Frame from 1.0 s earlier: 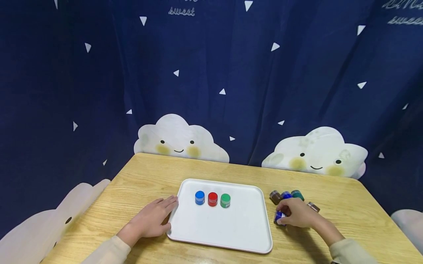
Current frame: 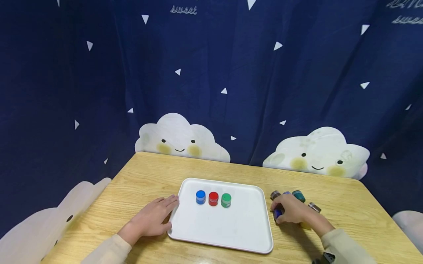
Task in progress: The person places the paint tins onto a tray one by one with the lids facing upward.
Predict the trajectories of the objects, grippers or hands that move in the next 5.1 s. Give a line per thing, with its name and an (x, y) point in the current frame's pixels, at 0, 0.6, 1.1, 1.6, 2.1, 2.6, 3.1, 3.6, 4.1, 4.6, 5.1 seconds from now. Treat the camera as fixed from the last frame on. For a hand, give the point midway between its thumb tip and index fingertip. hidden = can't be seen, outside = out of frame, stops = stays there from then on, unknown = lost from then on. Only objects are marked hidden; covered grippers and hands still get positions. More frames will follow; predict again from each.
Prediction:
dark blue paint tin: (278, 215) (267, 204) (251, 202) (241, 202) stops
right hand: (275, 217) (263, 203) (249, 200) (240, 201) (239, 199) (246, 194) (265, 190) (277, 193) (274, 196) (274, 199) (268, 194)

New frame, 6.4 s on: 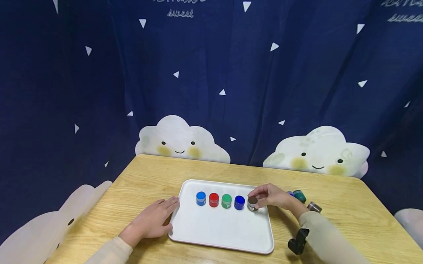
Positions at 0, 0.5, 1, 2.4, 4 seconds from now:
red paint tin: hidden hidden hidden (295, 209) (279, 209)
right hand: (254, 202) (256, 203) (268, 188) (295, 203) (274, 207)

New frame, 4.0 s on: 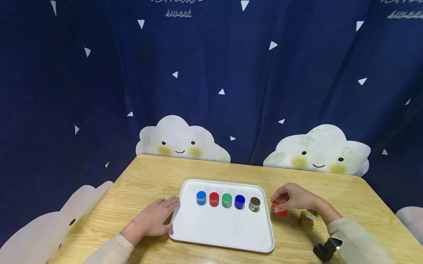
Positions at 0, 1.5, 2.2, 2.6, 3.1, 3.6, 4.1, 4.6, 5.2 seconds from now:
red paint tin: (280, 208) (223, 206) (202, 210) stops
right hand: (275, 206) (222, 203) (202, 208) (198, 209) (202, 208) (228, 195) (262, 187) (285, 189) (285, 193)

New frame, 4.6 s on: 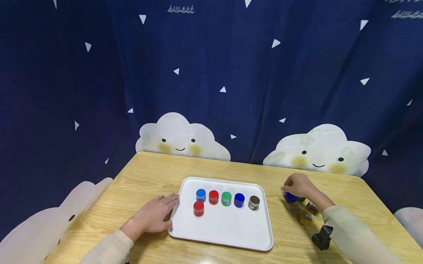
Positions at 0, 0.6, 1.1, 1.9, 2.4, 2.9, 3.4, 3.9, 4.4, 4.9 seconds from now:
dark blue paint tin: (290, 197) (288, 198) (286, 199) (278, 196) (267, 194) (247, 194) (229, 201) (217, 206) (213, 209) (213, 210)
right hand: (285, 188) (285, 192) (283, 199) (274, 194) (265, 190) (247, 191) (229, 198) (217, 205) (213, 208) (214, 209)

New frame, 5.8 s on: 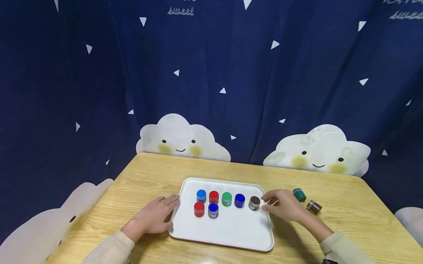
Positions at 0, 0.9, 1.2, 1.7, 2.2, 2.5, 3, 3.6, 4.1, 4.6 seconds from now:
yellow paint tin: hidden (306, 218) (304, 218) (300, 217) (287, 215) (275, 214) (256, 213) (242, 212) (232, 209) (227, 211)
right hand: (263, 204) (309, 212) (306, 212) (298, 212) (286, 210) (274, 208) (257, 210) (243, 211) (233, 208) (228, 210)

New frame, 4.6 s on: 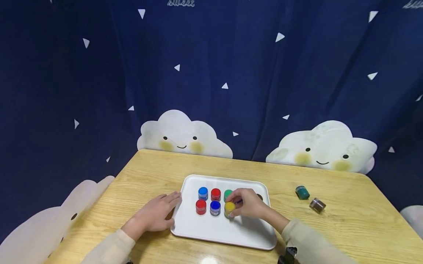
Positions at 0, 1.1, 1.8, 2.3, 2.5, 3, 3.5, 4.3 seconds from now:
right hand: (230, 209) (248, 197) (287, 182) (299, 183) (300, 184) (303, 189) (304, 192) (295, 188)

